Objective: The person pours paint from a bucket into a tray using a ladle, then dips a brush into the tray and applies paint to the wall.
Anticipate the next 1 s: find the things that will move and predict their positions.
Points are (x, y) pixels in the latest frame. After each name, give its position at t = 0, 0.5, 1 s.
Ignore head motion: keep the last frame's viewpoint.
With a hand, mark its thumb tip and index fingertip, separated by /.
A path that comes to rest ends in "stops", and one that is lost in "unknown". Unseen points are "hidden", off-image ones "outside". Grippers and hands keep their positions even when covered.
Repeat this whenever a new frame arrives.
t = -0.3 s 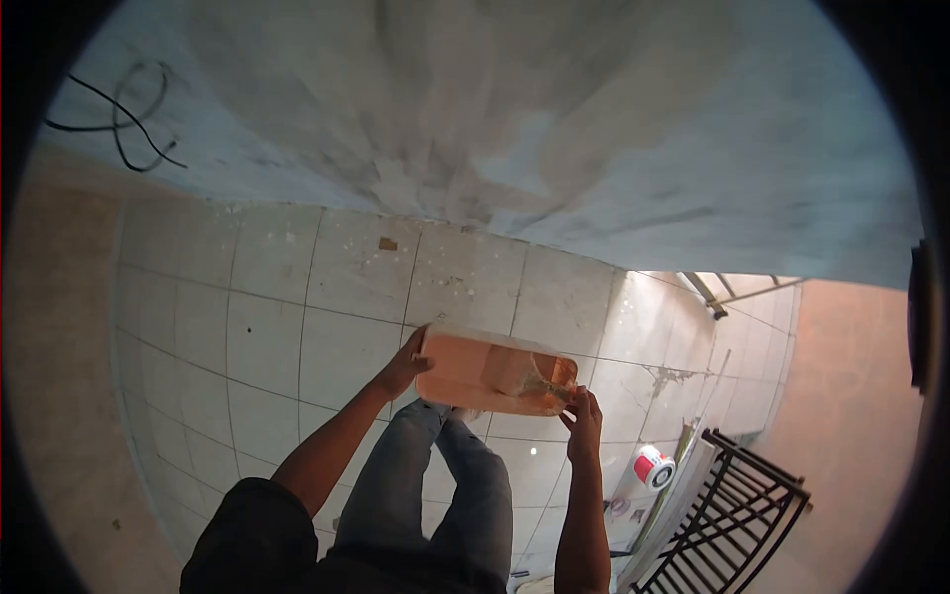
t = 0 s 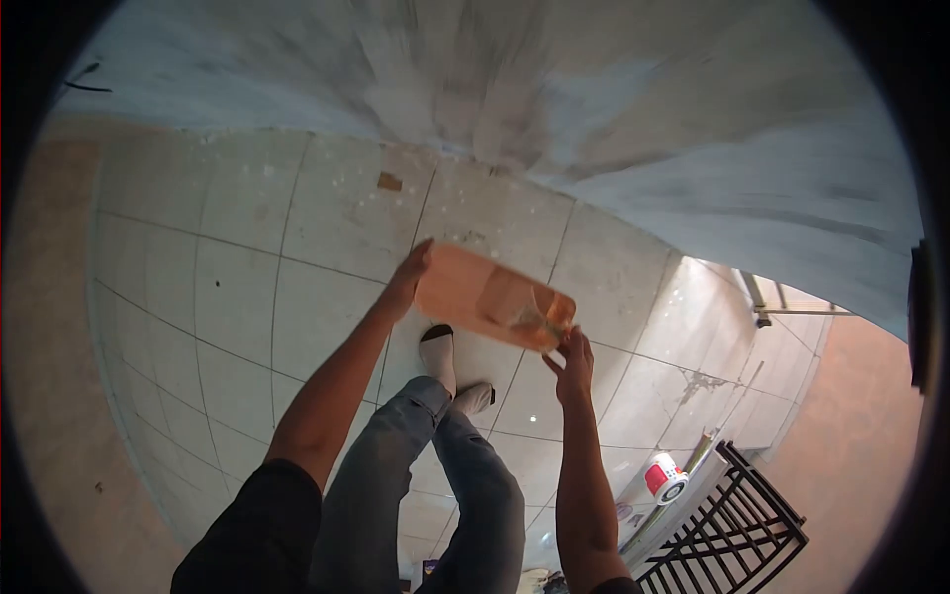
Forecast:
orange paint tray with brush: (494, 298) (464, 256) (469, 257)
left hand: (425, 259)/(432, 241) (404, 223)/(418, 233) (368, 296)/(349, 280)
right hand: (580, 327)/(564, 329) (533, 266)/(523, 273) (615, 449)/(605, 444)

